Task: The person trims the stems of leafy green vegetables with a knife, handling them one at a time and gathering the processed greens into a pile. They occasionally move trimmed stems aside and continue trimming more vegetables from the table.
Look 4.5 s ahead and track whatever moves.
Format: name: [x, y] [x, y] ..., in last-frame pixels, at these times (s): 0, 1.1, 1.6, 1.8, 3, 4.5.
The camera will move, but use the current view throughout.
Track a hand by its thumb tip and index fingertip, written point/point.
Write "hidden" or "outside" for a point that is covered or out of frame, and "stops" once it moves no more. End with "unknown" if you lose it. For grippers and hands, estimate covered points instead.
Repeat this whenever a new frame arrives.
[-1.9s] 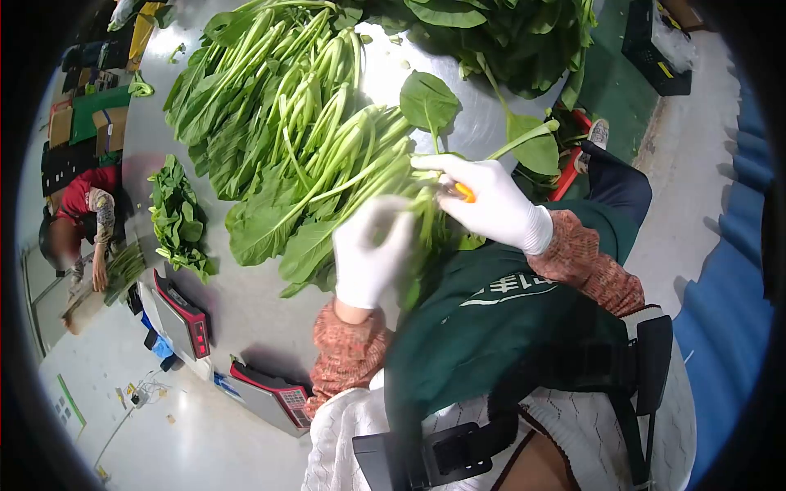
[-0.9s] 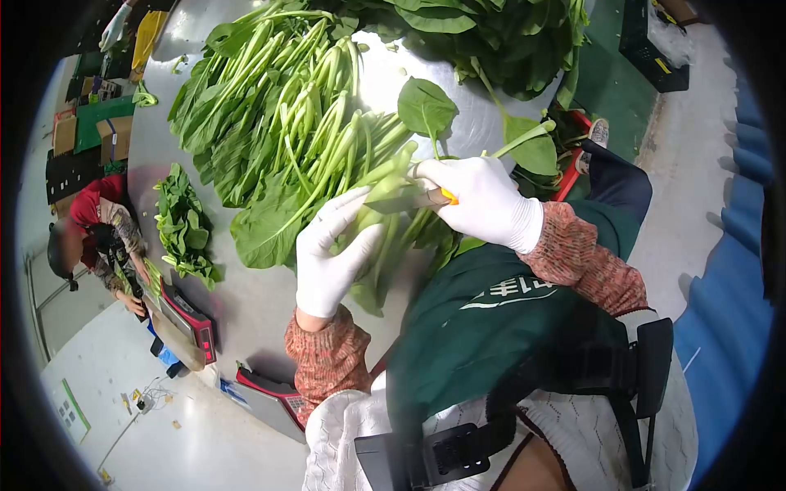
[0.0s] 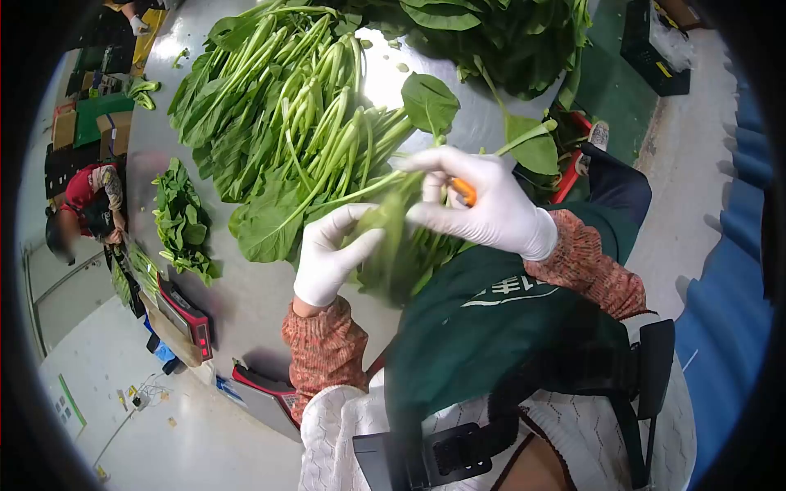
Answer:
orange-handled knife: [450, 182] [447, 150] [456, 159] [456, 172] [475, 157] [487, 129]
bunch of leafy greens: [387, 233] [316, 249] [312, 249] [336, 227] [378, 227] [395, 240]
left hand: [379, 237]/[379, 213] [339, 237]/[327, 235] [376, 231]/[371, 184] [382, 216]/[367, 173] [436, 207]/[429, 197] [425, 243]/[419, 225]
right hand: [415, 213]/[413, 184] [446, 152]/[435, 143] [413, 175]/[426, 179] [429, 179]/[424, 163] [466, 164]/[457, 149] [449, 144]/[458, 131]

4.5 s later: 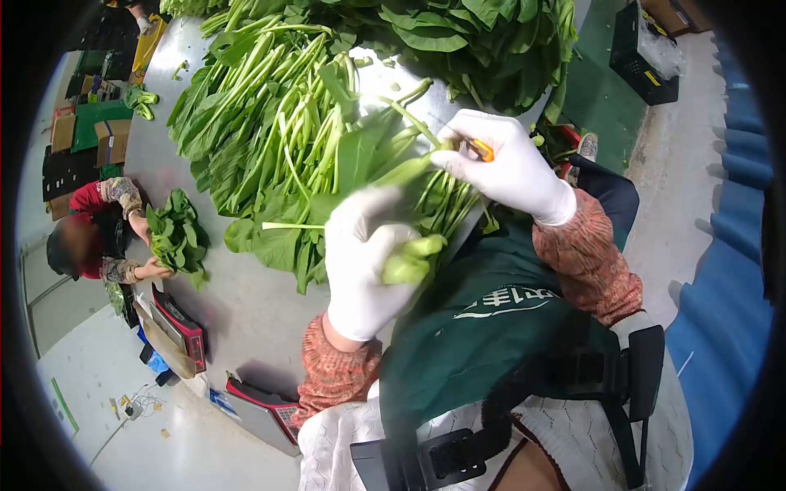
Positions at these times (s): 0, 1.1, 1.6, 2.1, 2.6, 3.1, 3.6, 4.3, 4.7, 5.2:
orange-handled knife: [473, 146] [513, 113] [476, 123] [492, 156] [487, 139] [370, 121] [366, 126] [385, 74] [370, 121] [508, 124]
bunch of leafy greens: [387, 252] [305, 288] [305, 307] [363, 240] [321, 258] [283, 321] [264, 365] [227, 299] [247, 273] [274, 250]
left hand: [415, 254]/[409, 237] [301, 296]/[269, 275] [310, 302]/[281, 275] [405, 226]/[394, 195] [333, 252]/[294, 217] [182, 353]/[152, 318] [210, 427]/[170, 385] [243, 288]/[223, 265] [291, 248]/[250, 220] [311, 227]/[292, 196]
right hand: [437, 161]/[445, 148] [491, 124]/[486, 103] [441, 146]/[444, 139] [423, 194]/[429, 176] [470, 145]/[466, 134] [380, 134]/[371, 112] [368, 137]/[368, 114] [339, 106]/[335, 93] [330, 166]/[331, 146] [453, 169]/[419, 146]

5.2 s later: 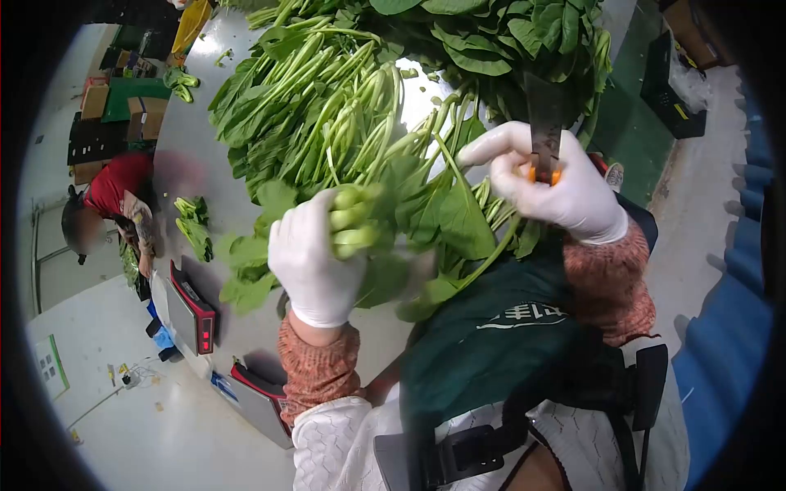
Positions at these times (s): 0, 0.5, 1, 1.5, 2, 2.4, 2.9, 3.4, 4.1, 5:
orange-handled knife: [544, 150] [447, 171] [480, 158] [457, 167] [470, 171] [469, 167] [425, 147] [456, 136] [470, 163] [442, 208]
bunch of leafy greens: [319, 239] [360, 243] [234, 280] [251, 288] [214, 282] [193, 253] [196, 244] stops
bunch of leafy greens: hidden hidden hidden hidden hidden hidden [377, 191] [403, 179] [353, 209] [378, 240]
left hand: [352, 223]/[340, 192] [381, 247]/[359, 214] [163, 337]/[157, 318] [195, 331]/[192, 316] [164, 296]/[168, 288] [179, 258]/[182, 265] [278, 213]/[275, 201] [410, 178]/[397, 159] [363, 199]/[352, 183] [398, 218]/[388, 203]
right hand: [492, 185]/[463, 161] [457, 174]/[432, 134] [465, 167]/[460, 153] [448, 177]/[440, 165] [460, 180]/[456, 168] [456, 176]/[450, 158] [422, 160]/[414, 138] [429, 162]/[420, 136] [459, 174]/[451, 160] [440, 207]/[430, 185]

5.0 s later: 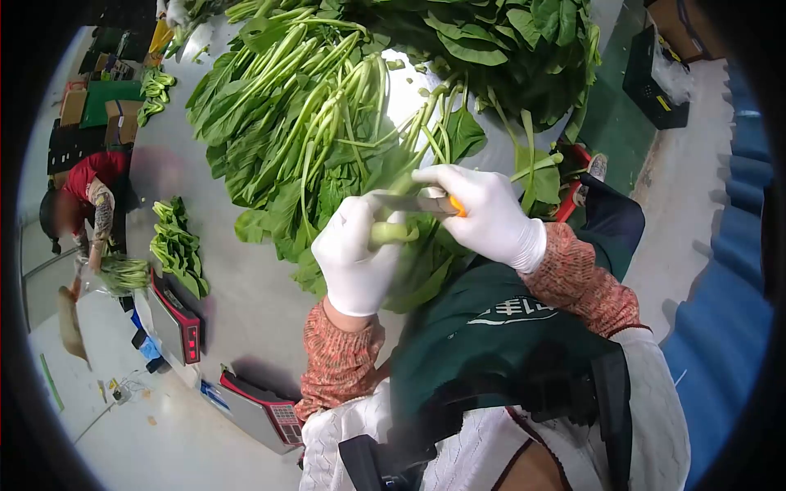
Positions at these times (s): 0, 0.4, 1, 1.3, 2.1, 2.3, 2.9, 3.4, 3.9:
orange-handled knife: [440, 203] [425, 226] [333, 97] [426, 78] [411, 177] [435, 154] [389, 71] [352, 111] [354, 126]
bunch of leafy greens: [375, 239] [367, 235] [293, 248] [249, 271] [357, 218] [346, 229] [281, 270] [276, 273] [269, 297]
left hand: [395, 214]/[384, 199] [389, 219]/[381, 199] [305, 240]/[301, 235] [252, 250]/[248, 245] [377, 208]/[368, 193] [367, 227]/[361, 214] [275, 255]/[270, 249] [274, 251]/[262, 255] [257, 269]/[248, 272]
right hand: [437, 201]/[427, 179] [410, 235]/[401, 192] [345, 99]/[327, 90] [394, 108]/[392, 106] [420, 176]/[387, 145] [417, 163]/[396, 133] [390, 82]/[382, 77] [344, 118]/[336, 111] [347, 134]/[333, 128]

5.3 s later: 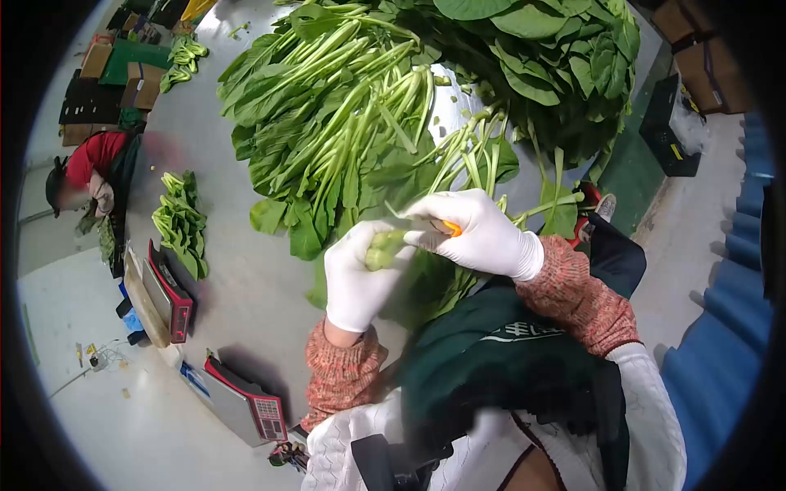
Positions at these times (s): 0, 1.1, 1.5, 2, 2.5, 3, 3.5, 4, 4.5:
orange-handled knife: [436, 225] [442, 190] [464, 181] [494, 206] [425, 215] [426, 180] [415, 221] [442, 177] [398, 210]
bunch of leafy greens: [378, 255] [264, 279] [270, 291] [366, 279] [360, 295] [273, 301] [358, 255] [355, 265] [292, 298]
left hand: [407, 247]/[392, 232] [275, 265]/[262, 261] [281, 279]/[268, 271] [391, 272]/[388, 257] [371, 293]/[362, 264] [280, 287]/[268, 274] [379, 253]/[362, 228] [381, 257]/[363, 240] [284, 282]/[267, 270]
right hand: [415, 238]/[410, 219] [422, 202]/[410, 181] [428, 198]/[436, 196] [478, 216]/[475, 202] [424, 221]/[411, 196] [399, 190]/[397, 176] [389, 233]/[385, 214] [446, 185]/[431, 150] [397, 228]/[382, 215]

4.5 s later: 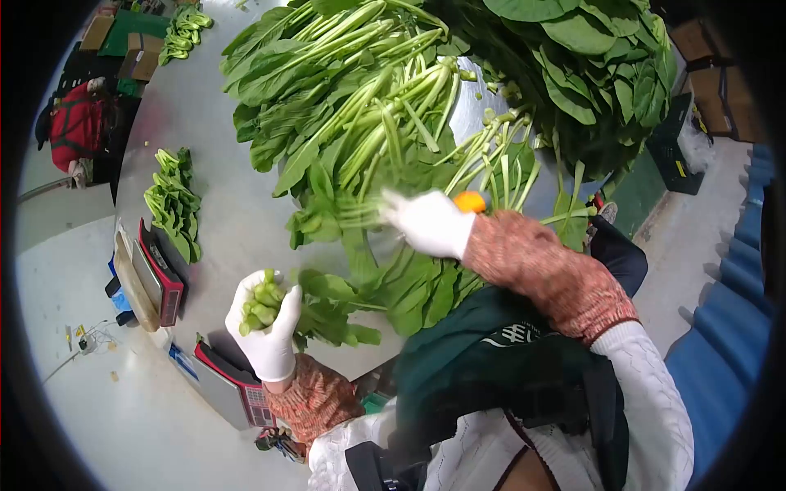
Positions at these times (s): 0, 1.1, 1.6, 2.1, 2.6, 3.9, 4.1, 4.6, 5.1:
orange-handled knife: [411, 209] [469, 127] [544, 147] [520, 220] [498, 203] [416, 78] [440, 95] [468, 212] [468, 173]
bunch of leafy greens: [301, 307] [280, 311] [271, 336] [428, 304] [356, 325] [282, 291] [292, 274] [391, 275] [362, 275]
left hand: [292, 289]/[273, 274] [272, 291]/[254, 278] [266, 310]/[242, 295] [443, 305]/[444, 281] [354, 325]/[326, 290] [292, 297]/[263, 253] [330, 273]/[311, 241] [413, 275]/[400, 246] [385, 272]/[361, 246]
right hand: [409, 228]/[394, 213] [443, 138]/[455, 144] [500, 160]/[483, 148] [491, 231]/[472, 205] [491, 210]/[481, 199] [396, 91]/[404, 91] [417, 110]/[426, 115] [458, 208]/[448, 185] [476, 183]/[465, 167]

